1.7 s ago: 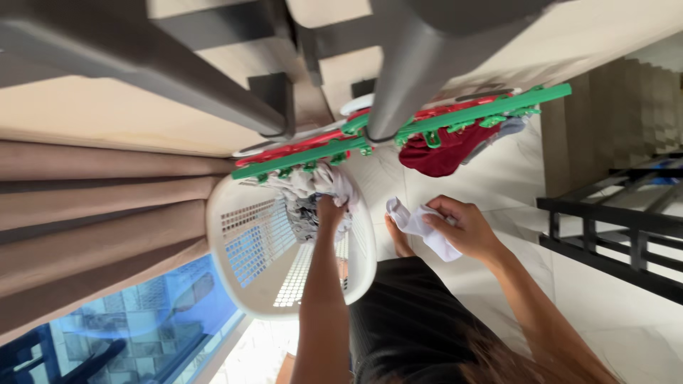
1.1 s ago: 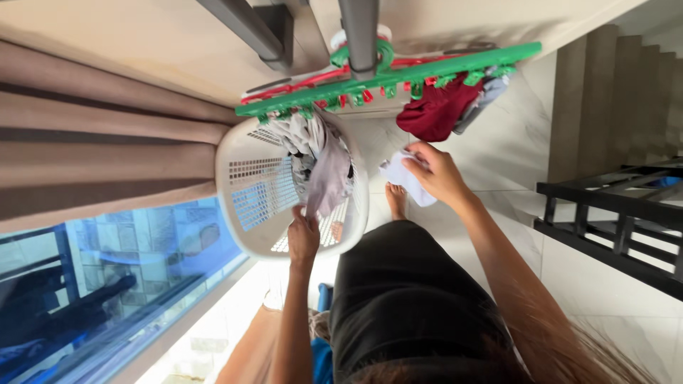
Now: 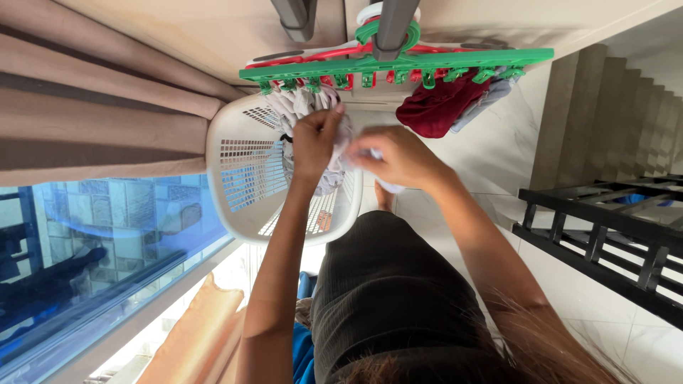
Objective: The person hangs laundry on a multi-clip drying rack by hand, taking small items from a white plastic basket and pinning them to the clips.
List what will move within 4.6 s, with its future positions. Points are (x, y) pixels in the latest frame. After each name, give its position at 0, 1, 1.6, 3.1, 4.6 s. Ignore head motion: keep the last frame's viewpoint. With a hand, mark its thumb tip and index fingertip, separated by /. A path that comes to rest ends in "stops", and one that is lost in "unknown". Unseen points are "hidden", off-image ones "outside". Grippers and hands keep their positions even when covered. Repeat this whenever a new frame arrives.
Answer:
small white sock: (346, 144) (332, 123) (324, 116) (356, 149) hidden
green clip hanger: (393, 65) (392, 64) (404, 70) (468, 47) (468, 47)
beige patterned curtain: (203, 336) (203, 336) (203, 336) (203, 336) outside
beige patterned curtain: (101, 101) (101, 101) (101, 101) (101, 101) (70, 80)
left hand: (339, 108)/(337, 131) (318, 116)/(316, 108) (318, 109)/(316, 104) (290, 240)/(281, 230) outside
right hand: (354, 160)/(352, 150) (343, 87)/(333, 77) (355, 84)/(339, 81) (389, 170)/(393, 167) (26, 71)/(35, 37)

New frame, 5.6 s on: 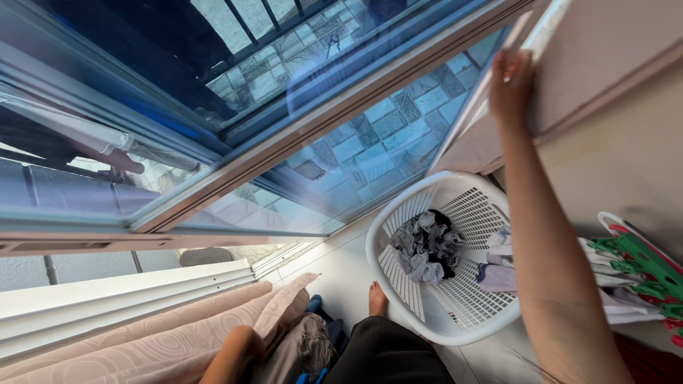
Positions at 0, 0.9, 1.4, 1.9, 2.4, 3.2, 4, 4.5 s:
white ankle sock: (426, 268) (426, 268) (426, 268) (426, 268) (426, 268) (451, 237) (532, 296) (590, 366)
beige patterned curtain: (181, 341) (151, 326) (153, 313) (158, 302) (279, 296) stops
beige patterned curtain: (576, 75) (458, 69) stops
sliding glass door: (299, 117) (176, 128) (123, 169) (125, 198) (269, 204) stops
left hand: (256, 354)/(251, 354) (234, 318)/(232, 314) (224, 296)/(207, 273) (285, 244)/(280, 247) (438, 248)/(448, 229) (422, 231)/(433, 223) (492, 247)/(499, 240) (526, 322)/(541, 304)
right hand: (499, 52)/(510, 64) (311, 137)/(317, 121) (278, 167)/(273, 147) (279, 200)/(264, 179) (470, 251)/(472, 239) (451, 240)/(453, 237) (522, 314)/(530, 287) (550, 355)/(571, 328)

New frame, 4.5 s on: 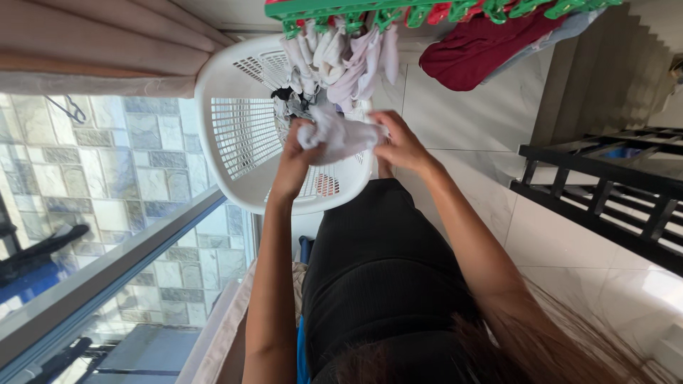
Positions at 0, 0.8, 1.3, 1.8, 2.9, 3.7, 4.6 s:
white ankle sock: (341, 137) (430, 127) (462, 70) (422, 93) (449, 76) (453, 51) (433, 72)
green clip hanger: (438, 6) (438, 6) (438, 6) outside outside outside outside
left hand: (324, 149)/(317, 126) (423, 144)/(419, 135) (506, 112)/(498, 107) (455, 25)/(467, 12) (466, 73)/(475, 56) (486, 50)/(491, 38) (457, 29)/(452, 30)
right hand: (375, 145)/(366, 112) (459, 118)/(465, 115) (531, 2)/(476, 11) outside (466, 67)/(458, 57) outside (467, 5)/(449, 20)

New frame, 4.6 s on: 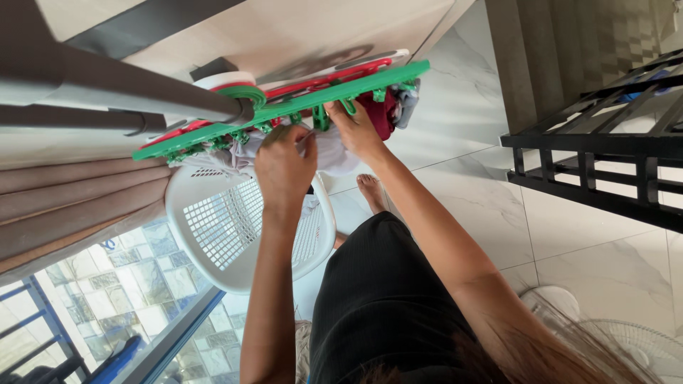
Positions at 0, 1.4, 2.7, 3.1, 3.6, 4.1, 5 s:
white ankle sock: (332, 151) (312, 131) stops
long white sock: hidden (306, 205) (306, 205) (306, 205) (306, 205) (308, 210) (244, 238)
green clip hanger: (288, 110) outside stops
left hand: (309, 135)/(303, 138) (306, 267)/(296, 254) (279, 280)/(273, 274) (294, 277)/(287, 273) (265, 269)/(259, 263) (234, 265)/(225, 264) (211, 321)/(205, 320)
right hand: (328, 100)/(324, 111) (328, 206)/(334, 166) (329, 231)/(324, 202) (318, 223)/(309, 189) (298, 217)/(281, 213) (305, 208)/(307, 205) (224, 227)/(208, 226)

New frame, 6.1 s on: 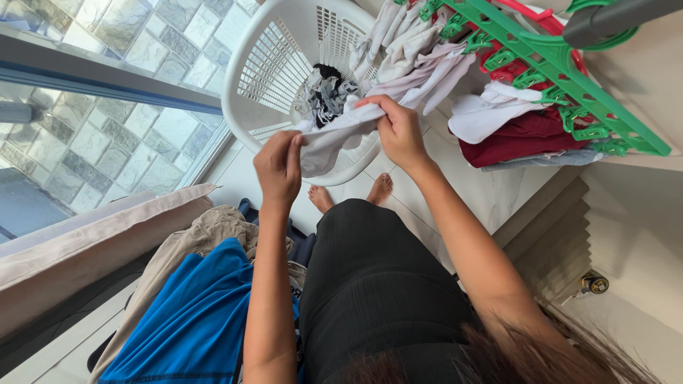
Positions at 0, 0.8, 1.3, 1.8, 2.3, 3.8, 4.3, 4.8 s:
long white sock: (333, 139) (329, 131) (318, 120) (312, 132) (315, 166) (298, 154) (310, 153) (314, 142)
left hand: (299, 135)/(300, 136) (286, 136)/(285, 120) (277, 121)/(283, 105) (290, 127)/(294, 116) (263, 143)/(297, 119) (291, 176)/(272, 157) (294, 171)/(287, 158) (300, 162)/(297, 146)
right hand: (381, 117)/(362, 106) (360, 107)/(350, 87) (342, 123)/(338, 97) (327, 145)/(317, 131) (315, 116)/(312, 105) (325, 144)/(312, 128) (314, 140)/(301, 128) (330, 118)/(313, 112)

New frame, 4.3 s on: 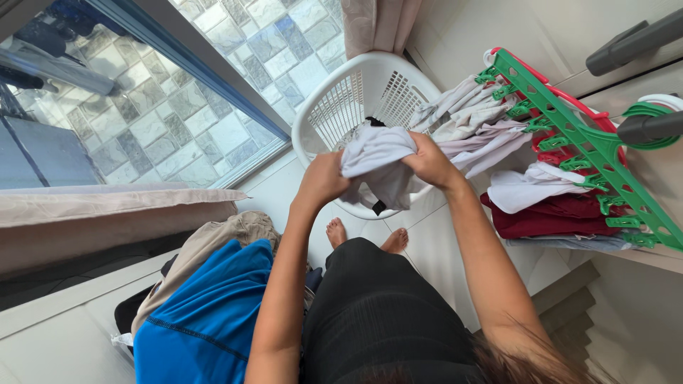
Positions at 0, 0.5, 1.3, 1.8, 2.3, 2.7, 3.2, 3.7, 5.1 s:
long white sock: (378, 162) (381, 157) (365, 170) (374, 168) (378, 152) (393, 147) (368, 148) (493, 133) (551, 247)
left hand: (356, 174)/(354, 161) (364, 168)/(364, 155) (348, 152)/(365, 147) (369, 153)/(382, 131) (299, 152)/(295, 155) (306, 146)/(333, 142) (356, 157)/(367, 137) (321, 136)/(319, 134) (502, 164)/(504, 140)
right hand: (388, 151)/(379, 139) (402, 142)/(388, 132) (385, 153)/(381, 153) (394, 157)/(379, 148) (491, 110)/(484, 126) (467, 125)/(486, 111) (397, 147)/(396, 138) (674, 129)/(669, 120) (602, 271)/(607, 265)

